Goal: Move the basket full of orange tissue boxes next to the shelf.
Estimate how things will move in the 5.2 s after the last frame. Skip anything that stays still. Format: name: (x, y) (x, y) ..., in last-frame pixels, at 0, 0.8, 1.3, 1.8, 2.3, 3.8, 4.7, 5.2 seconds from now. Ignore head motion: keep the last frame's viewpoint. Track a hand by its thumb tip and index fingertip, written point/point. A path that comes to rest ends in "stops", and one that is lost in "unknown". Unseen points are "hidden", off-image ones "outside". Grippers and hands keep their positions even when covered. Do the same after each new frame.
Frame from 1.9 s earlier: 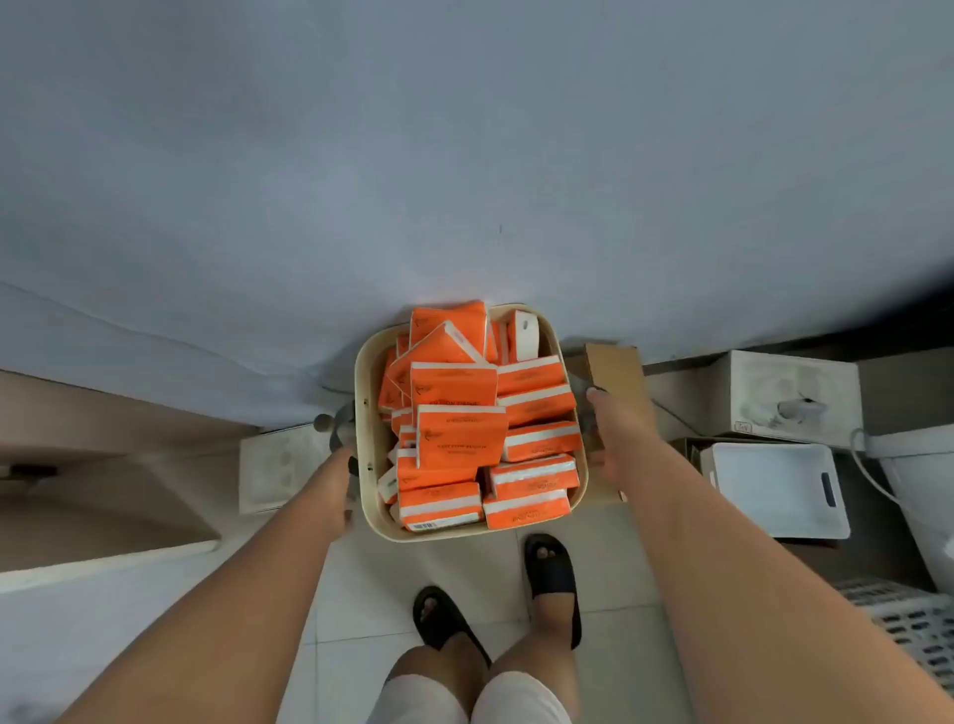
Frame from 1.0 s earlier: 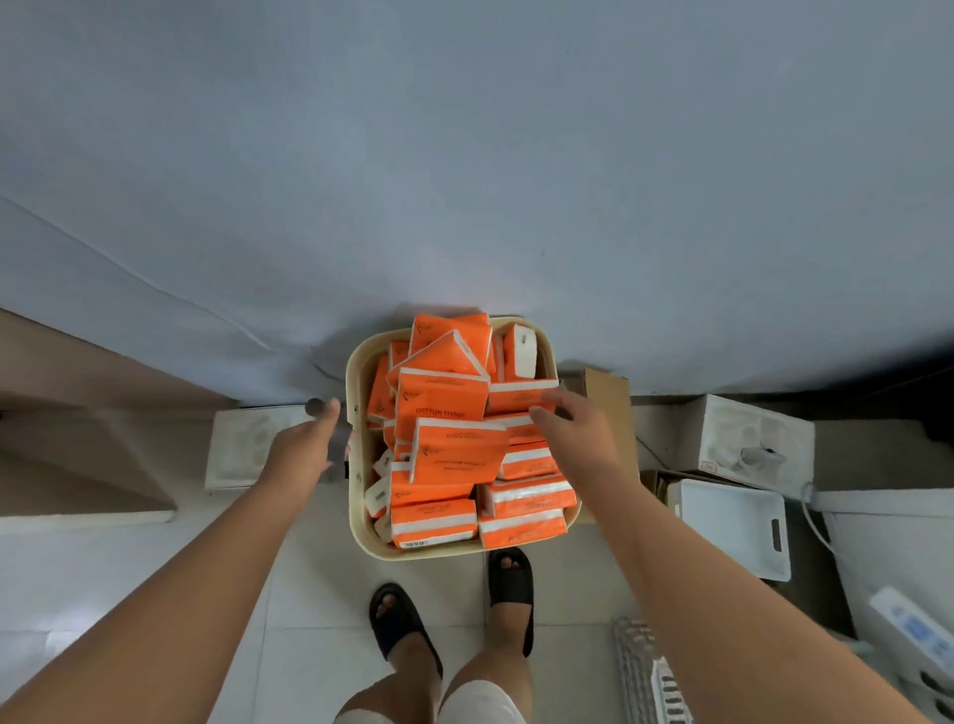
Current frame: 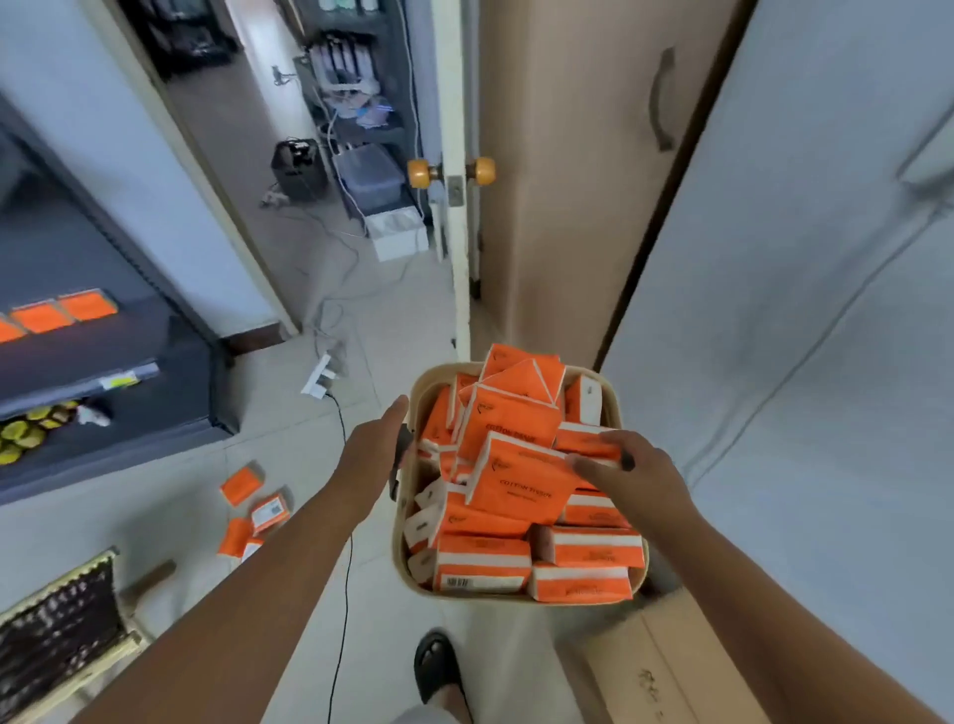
beige plastic basket: (517, 484) (273, 392) (161, 385) (26, 504) outside outside outside outside
left hand: (403, 400)/(406, 456) (74, 377)/(134, 419) outside/(10, 441) outside outside outside outside outside
right hand: (570, 452)/(594, 432) (264, 325)/(277, 300) (132, 306)/(126, 278) outside outside outside outside outside

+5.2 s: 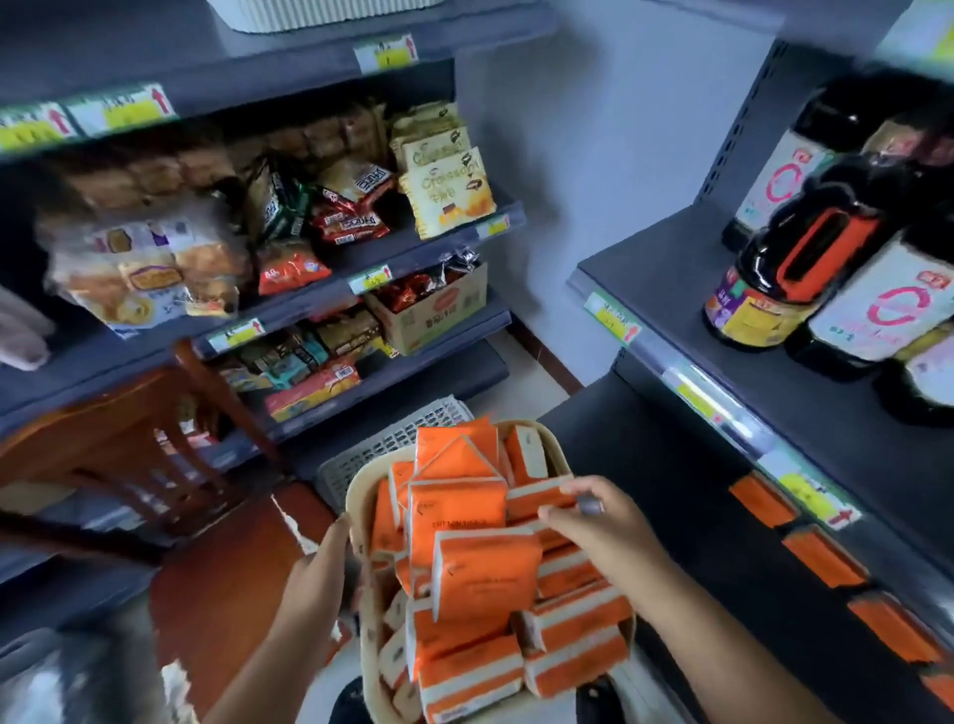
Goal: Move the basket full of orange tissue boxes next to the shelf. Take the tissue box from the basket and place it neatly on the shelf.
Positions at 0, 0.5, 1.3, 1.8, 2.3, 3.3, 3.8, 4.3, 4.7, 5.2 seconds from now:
beige plastic basket: (484, 575) (508, 624) (502, 582) (504, 586) (504, 586) (504, 586) (504, 586) hidden hidden hidden
orange tissue pack: (486, 573) (486, 573) (486, 573) (486, 573) (522, 585) (721, 673) outside outside outside outside
orange tissue pack: (458, 508) (458, 508) (458, 508) (458, 508) (493, 580) (624, 630) (805, 703) outside outside outside
left hand: (346, 519)/(363, 583) (403, 605)/(433, 636) (455, 592)/(464, 609) (467, 573)/(453, 570) (500, 558)/(480, 549) (608, 624)/(593, 605) (780, 682)/(772, 667) (925, 708)/(924, 685) outside outside
right hand: (541, 511)/(554, 492) (562, 552)/(564, 544) (538, 541)/(536, 539) (545, 576)/(532, 546) (535, 588)/(538, 578) (740, 671)/(748, 664) outside outside outside outside

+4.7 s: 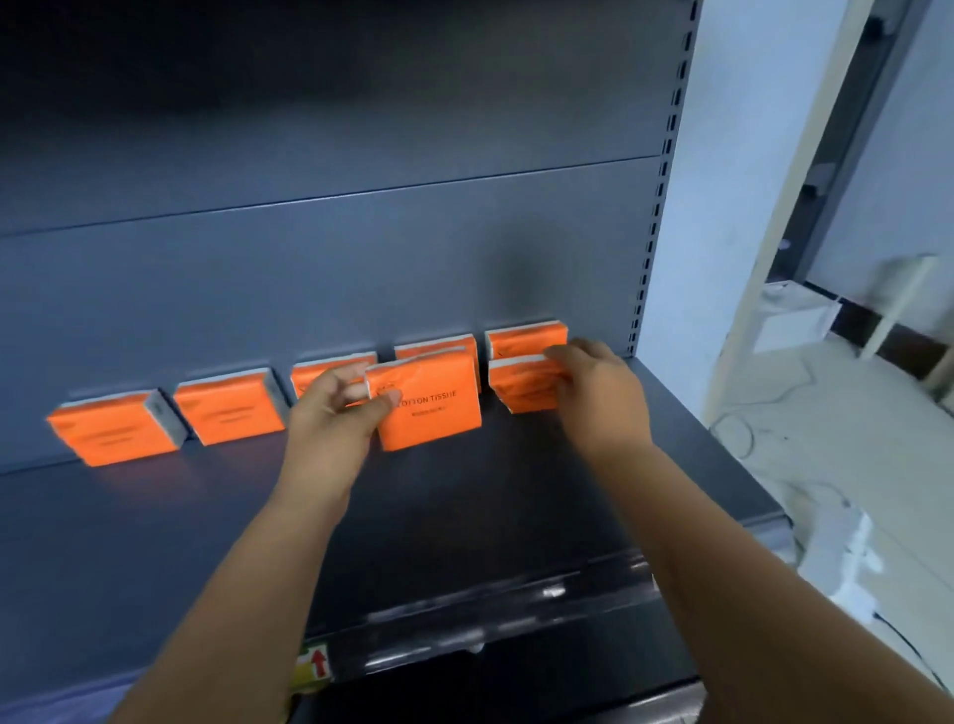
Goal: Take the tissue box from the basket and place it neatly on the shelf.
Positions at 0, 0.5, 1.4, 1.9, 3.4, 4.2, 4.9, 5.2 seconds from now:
orange tissue pack: (528, 382) (524, 375) (531, 371) (540, 369) (551, 367) stops
orange tissue pack: (425, 399) (445, 404) (462, 406) (452, 399) (439, 388) (440, 384) hidden hidden
left hand: (398, 391)/(379, 366) (421, 399)/(406, 375) (439, 402)/(422, 377) (427, 397)/(415, 371) (414, 411)/(413, 395) (384, 419)/(369, 424) unknown
right hand: (576, 385)/(552, 356) (560, 395)/(546, 358) (565, 381)/(550, 342) (541, 386)/(519, 333) (487, 396)/(481, 359) (406, 408)/(416, 377) outside outside

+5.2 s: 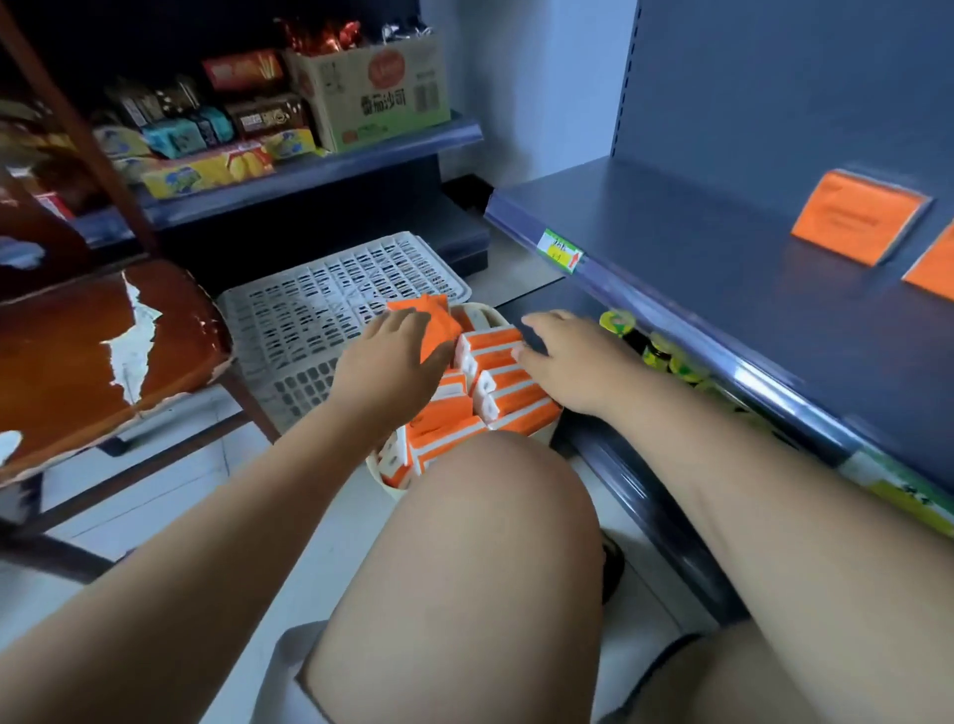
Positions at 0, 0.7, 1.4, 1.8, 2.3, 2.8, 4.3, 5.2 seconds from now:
orange tissue pack: (514, 400) (518, 392) (667, 231) outside outside outside outside outside
orange tissue pack: (440, 403) (444, 396) (538, 241) (885, 222) outside (938, 320) (936, 295) outside
left hand: (445, 344)/(423, 318) (428, 411)/(435, 399) (501, 263)/(531, 205) (825, 236)/(863, 176) (930, 299)/(951, 246) (924, 301)/(942, 258) (940, 268)/(926, 248) (943, 274)/(951, 245)
right hand: (518, 346)/(527, 327) (540, 389)/(532, 382) (708, 228)/(706, 220) outside outside outside outside outside

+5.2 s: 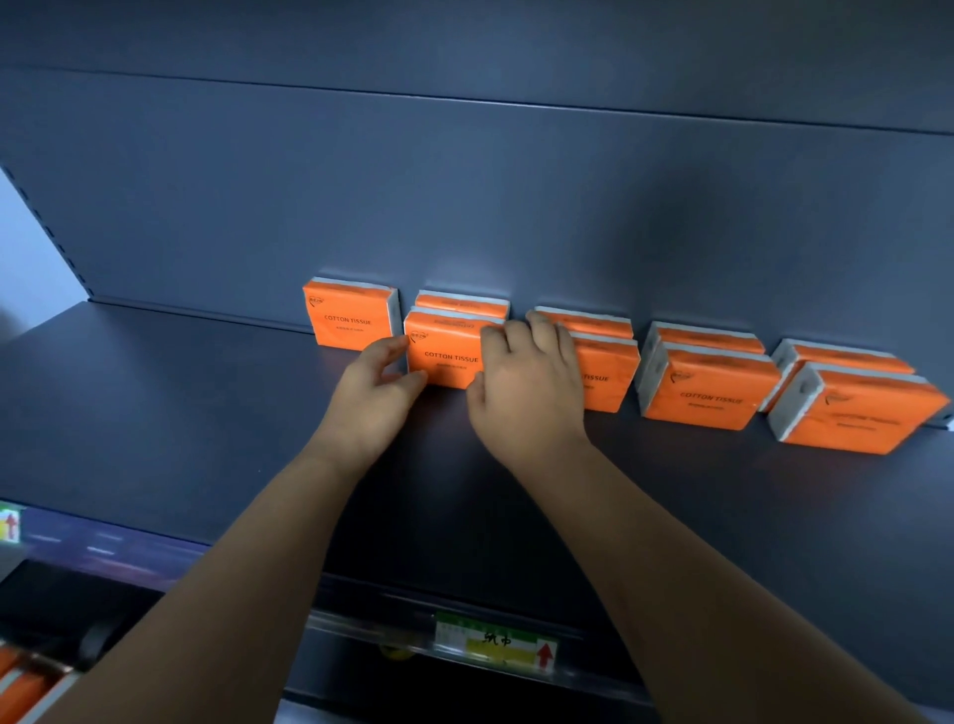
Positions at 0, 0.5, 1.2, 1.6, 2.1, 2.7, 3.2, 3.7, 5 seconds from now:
orange tissue pack: outside outside outside outside outside outside outside (116, 386) (333, 329)
orange tissue pack: outside outside outside outside outside outside outside outside (230, 400)
left hand: (421, 370)/(416, 338) (424, 382)/(409, 340) (130, 404)/(31, 348) outside outside outside outside outside (167, 416)/(163, 361)
right hand: (482, 376)/(496, 340) (477, 378)/(493, 330) (166, 391)/(223, 323) outside outside outside outside (95, 375)/(149, 374) (350, 318)/(355, 301)

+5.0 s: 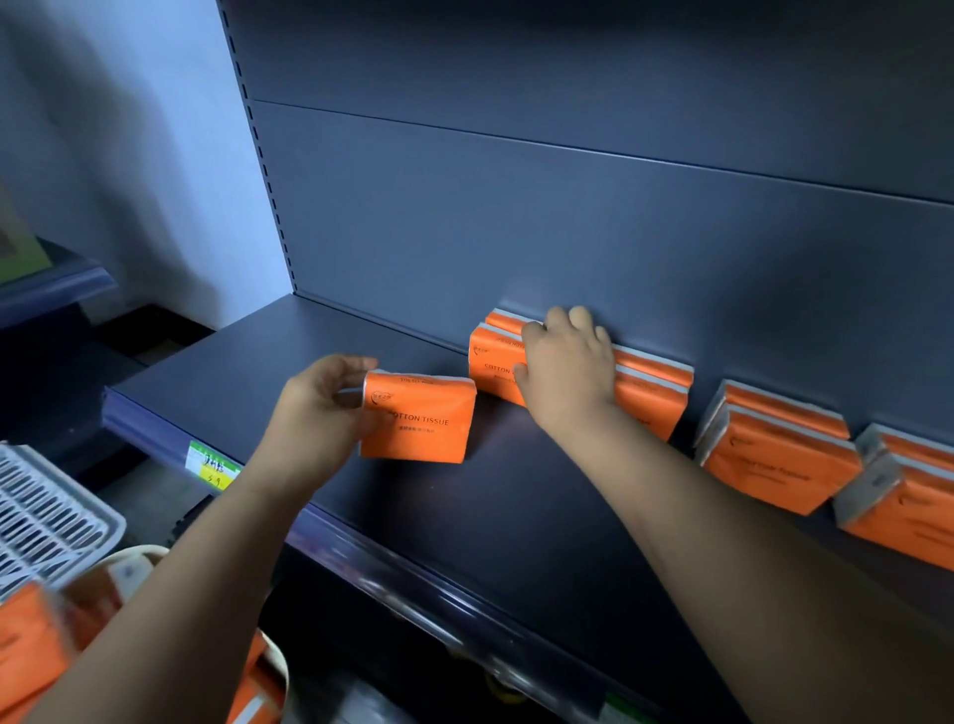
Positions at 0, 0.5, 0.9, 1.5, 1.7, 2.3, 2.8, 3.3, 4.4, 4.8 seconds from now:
orange tissue pack: (419, 417) (436, 412) (472, 409) (500, 390) (503, 388) (498, 385) (496, 388) (496, 388) hidden hidden
left hand: (371, 421)/(375, 371) (401, 417)/(393, 371) (429, 419)/(422, 373) (475, 415)/(468, 369) (482, 418)/(467, 377) (475, 421)/(465, 389) (459, 422)/(442, 397) outside outside outside
right hand: (531, 358)/(537, 342) (515, 376)/(506, 384) (524, 416)/(525, 394) (524, 429)/(527, 404) (528, 429)/(529, 412) (530, 419)/(539, 380) (470, 417)/(472, 412) outside (154, 711)/(140, 684) outside/(186, 706)

